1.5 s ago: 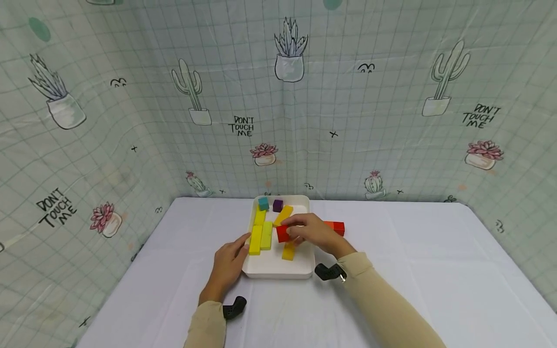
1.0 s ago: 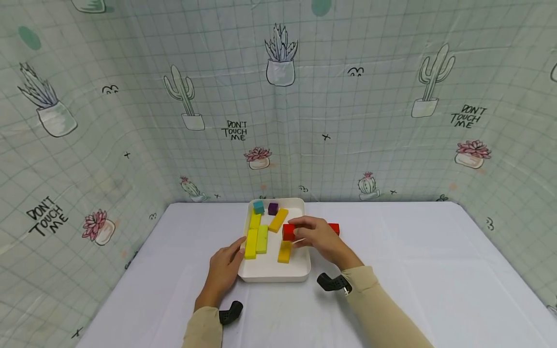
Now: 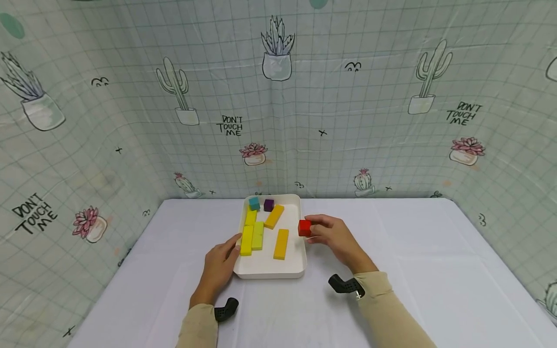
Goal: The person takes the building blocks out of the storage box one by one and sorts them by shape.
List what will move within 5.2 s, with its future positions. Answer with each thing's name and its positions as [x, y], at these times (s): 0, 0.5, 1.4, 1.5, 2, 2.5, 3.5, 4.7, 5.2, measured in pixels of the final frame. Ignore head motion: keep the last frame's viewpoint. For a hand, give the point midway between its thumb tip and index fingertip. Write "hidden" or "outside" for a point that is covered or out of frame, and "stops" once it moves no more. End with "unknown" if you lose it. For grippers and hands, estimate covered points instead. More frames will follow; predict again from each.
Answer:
red cube block: [305, 228] [314, 225] [339, 219] [341, 219] [345, 224] [344, 226] [342, 228] stops
right hand: [310, 222] [321, 218] [346, 213] [348, 214] [351, 218] [350, 219] [347, 222] [343, 221] [340, 223]

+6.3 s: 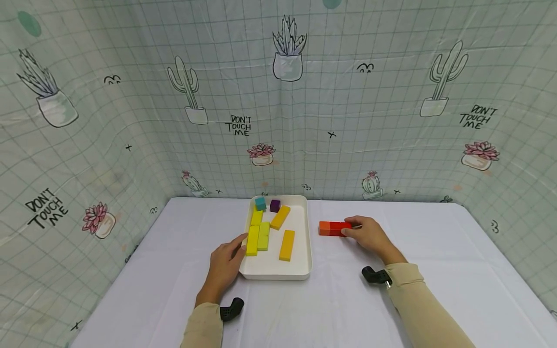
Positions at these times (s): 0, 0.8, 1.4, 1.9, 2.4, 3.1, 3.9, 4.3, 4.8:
right hand: [344, 225] [342, 210] [305, 200] [288, 200] [284, 198] [282, 197] [279, 201] stops

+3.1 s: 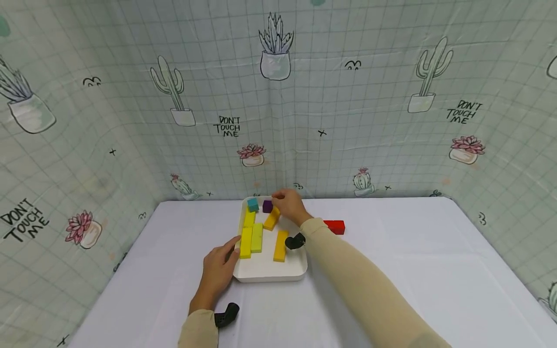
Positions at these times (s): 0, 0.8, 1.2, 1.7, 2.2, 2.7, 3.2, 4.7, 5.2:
purple cube block: [267, 206] [267, 207] [266, 207] [265, 208] [267, 199] [274, 199] [277, 208] [304, 216] [317, 212]
right hand: [274, 198] [271, 201] [270, 205] [270, 205] [271, 196] [278, 195] [283, 202] [310, 211] [322, 207]

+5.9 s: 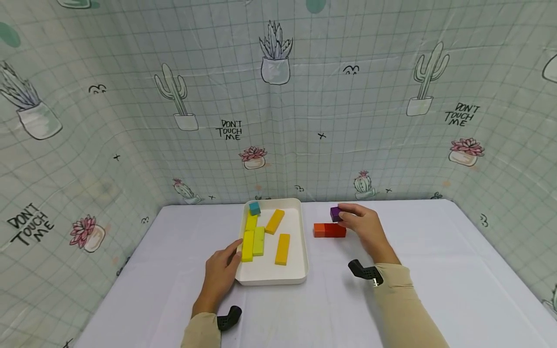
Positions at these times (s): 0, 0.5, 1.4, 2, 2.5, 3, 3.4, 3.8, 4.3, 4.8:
purple cube block: [336, 214] [349, 220] [352, 229] stops
right hand: [340, 208] [351, 213] [355, 222] [357, 224] [355, 224] [357, 220] [352, 212] [331, 210] [301, 206] [280, 206]

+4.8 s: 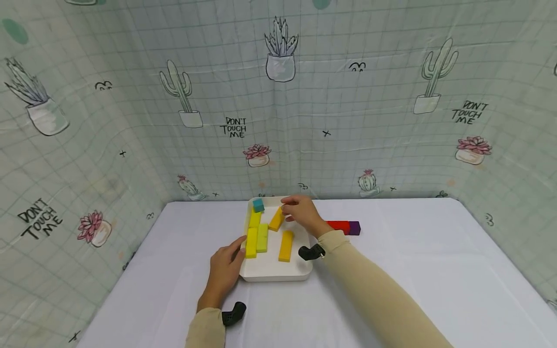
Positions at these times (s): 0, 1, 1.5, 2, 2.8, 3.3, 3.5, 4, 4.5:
right hand: [284, 204] [272, 203] [267, 203] [264, 203] stops

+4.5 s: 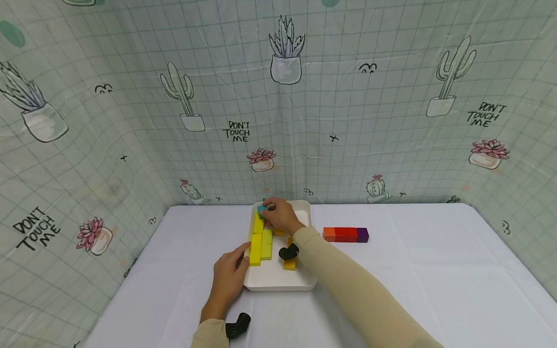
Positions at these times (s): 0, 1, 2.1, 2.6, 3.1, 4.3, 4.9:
teal cube block: [261, 210] [263, 213] [271, 212] [284, 213] [299, 215] [342, 218] [362, 220]
right hand: [264, 208] [268, 209] [276, 210] [289, 210] [305, 212] [346, 216] [365, 217]

